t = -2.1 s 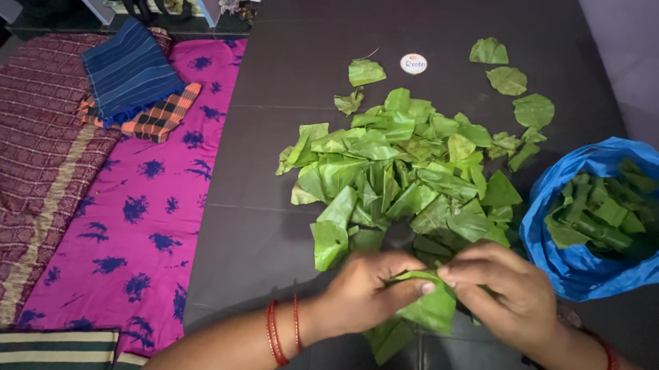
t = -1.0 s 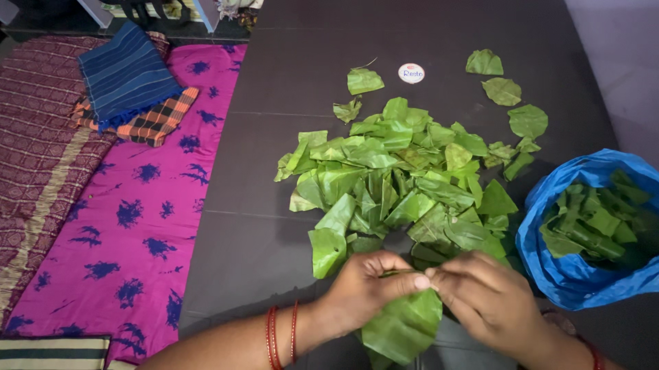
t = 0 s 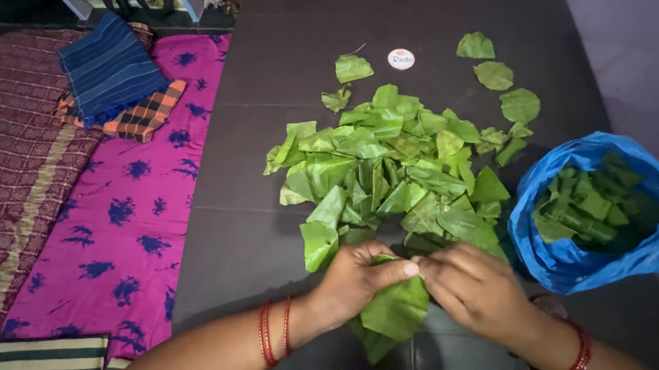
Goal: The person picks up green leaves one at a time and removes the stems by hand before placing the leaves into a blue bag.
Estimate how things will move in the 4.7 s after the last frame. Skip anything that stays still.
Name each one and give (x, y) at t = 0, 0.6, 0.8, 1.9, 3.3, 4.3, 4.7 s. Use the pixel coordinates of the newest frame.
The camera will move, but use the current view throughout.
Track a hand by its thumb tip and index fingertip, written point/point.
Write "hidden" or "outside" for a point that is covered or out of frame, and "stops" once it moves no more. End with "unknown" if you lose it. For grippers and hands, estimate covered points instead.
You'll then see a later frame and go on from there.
large green leaf: (396, 301) (398, 292) (398, 291) (399, 287) (402, 248) stops
left hand: (409, 268)/(407, 267) (407, 274)/(399, 280) (410, 271)/(403, 278) (404, 270)/(403, 272) (412, 271)/(415, 269) (418, 273)/(419, 260) (408, 270)/(416, 267)
right hand: (427, 281)/(424, 268) (428, 277)/(425, 261) (422, 279)/(424, 267) (429, 277)/(418, 262) (425, 258)/(424, 244) (427, 268)/(428, 257) (424, 266)/(429, 251)

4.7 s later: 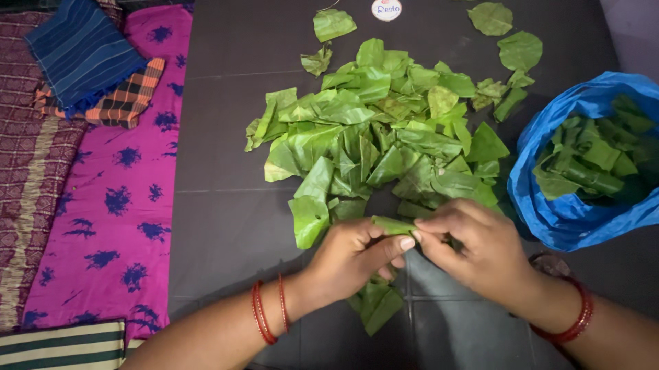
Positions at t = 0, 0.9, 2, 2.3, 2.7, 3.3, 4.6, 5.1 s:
large green leaf: (394, 226) (420, 207) (589, 116) stops
small green leaf: (377, 306) (377, 306) (402, 241) (395, 229) (406, 231) (409, 225) (413, 255) (402, 262)
left hand: (404, 244)/(413, 240) (408, 261)/(417, 254) (380, 257)/(387, 226) (389, 238)/(391, 198) (387, 231)/(393, 199) (383, 241)/(376, 191) (402, 243)/(403, 241) (401, 242)/(396, 256)
right hand: (421, 239)/(424, 224) (457, 233)/(452, 212) (439, 237)/(441, 223) (405, 264)/(407, 200) (408, 258)/(416, 201) (434, 218)/(422, 203) (427, 237)/(420, 232) (416, 253)/(415, 241)

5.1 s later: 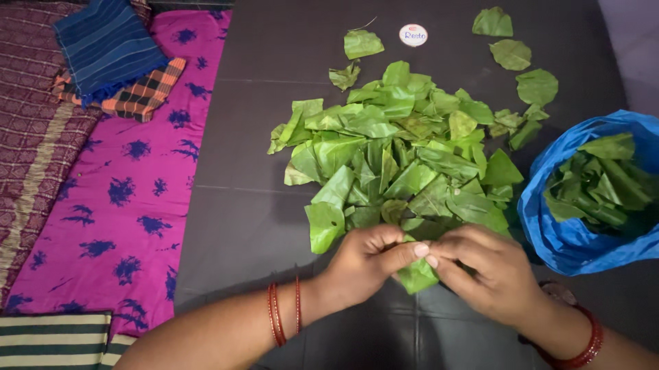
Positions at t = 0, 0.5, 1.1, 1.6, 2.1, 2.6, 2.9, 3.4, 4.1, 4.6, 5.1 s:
small green leaf: (417, 270) (422, 265) (419, 267) (419, 265) (420, 256) (420, 260) (419, 255) (421, 251) (423, 245) (409, 250) hidden
left hand: (421, 250)/(413, 264) (423, 255)/(418, 267) (420, 251)/(414, 263) (423, 253)/(419, 264) (415, 246)/(420, 254) (417, 249)/(421, 259) (415, 246)/(421, 253) (416, 241)/(418, 256) (411, 236)/(414, 252) (411, 257)/(418, 258) (421, 286)/(441, 268)
right hand: (434, 262)/(434, 250) (440, 252)/(437, 246) (435, 256)/(430, 244) (435, 264)/(439, 253) (438, 253)/(429, 242) (436, 264)/(435, 248) (440, 255)/(430, 245) (442, 263)/(431, 245) (437, 261)/(430, 244) (434, 259)/(432, 247) (657, 193)/(655, 191)

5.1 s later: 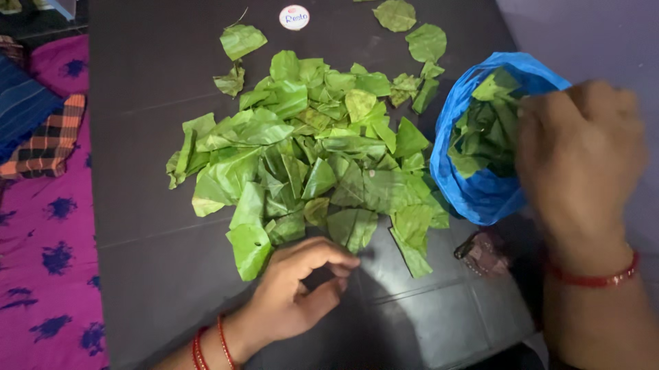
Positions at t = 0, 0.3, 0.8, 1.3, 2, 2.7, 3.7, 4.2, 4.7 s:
round veined green leaf: (352, 227) (352, 227) (333, 245) (340, 241) (356, 257) (340, 274) (338, 275) (342, 271) (338, 269)
left hand: (340, 286)/(353, 263) (345, 268)/(344, 241) (312, 240)/(319, 214) (310, 253)/(318, 215) (342, 273)/(322, 281) (341, 260)/(345, 257) (333, 250)/(339, 257) (333, 258)/(336, 262) (331, 249)/(333, 260)
right hand: (532, 131)/(530, 129) (482, 145)/(487, 146) (363, 257)/(326, 239) (360, 264)/(350, 250) (370, 242)/(371, 212) (356, 257)/(340, 245) (350, 259)/(343, 246) (354, 252)/(346, 245) (351, 258)/(341, 245)

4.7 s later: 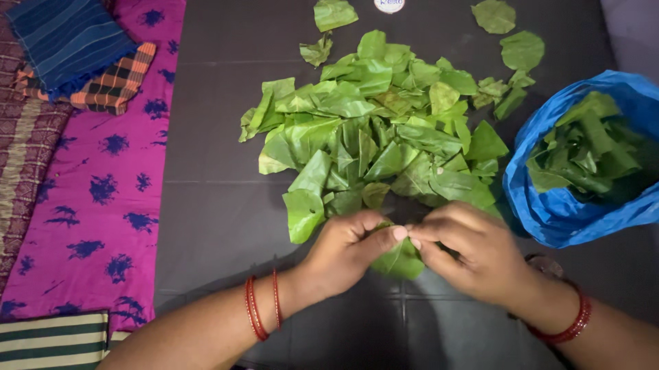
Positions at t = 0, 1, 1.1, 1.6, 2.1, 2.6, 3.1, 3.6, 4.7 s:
round veined green leaf: (397, 257) (398, 253) (400, 248) (395, 246) (399, 246) (400, 245) (398, 243) (393, 245) (398, 234)
left hand: (400, 234)/(396, 246) (404, 236)/(403, 233) (407, 235)/(406, 232) (401, 229)/(399, 240) (402, 234)/(405, 237) (404, 237)/(401, 241) (400, 230)/(404, 235) (400, 231)/(402, 241) (399, 230)/(397, 239)
right hand: (419, 247)/(413, 232) (417, 238)/(413, 222) (421, 234)/(417, 225) (418, 238)/(415, 226) (419, 236)/(419, 226) (418, 240)/(412, 231) (420, 242)/(416, 229) (416, 254)/(418, 240) (419, 245)/(421, 232)

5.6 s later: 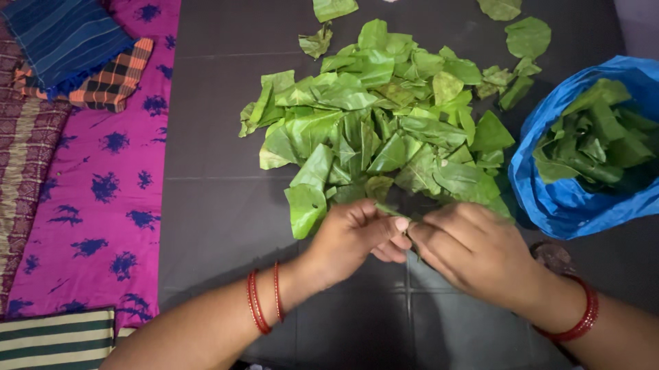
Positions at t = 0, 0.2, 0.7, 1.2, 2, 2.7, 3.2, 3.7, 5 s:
small green leaf piece: hidden hidden (434, 231) (434, 231) (423, 227) (405, 241) stops
left hand: (399, 222)/(400, 230) (400, 225)/(396, 233) (413, 247)/(425, 228) (416, 252)/(421, 234) (406, 231)/(400, 182) (404, 231)/(400, 226) (411, 237)/(401, 237) (406, 233)/(410, 230) (403, 225)/(401, 231)
right hand: (420, 246)/(417, 229) (419, 246)/(415, 231) outside (638, 130)/(651, 134) (445, 216)/(428, 186) (420, 241)/(413, 215) (418, 243)/(415, 220) (427, 244)/(421, 228) (421, 238)/(420, 220)

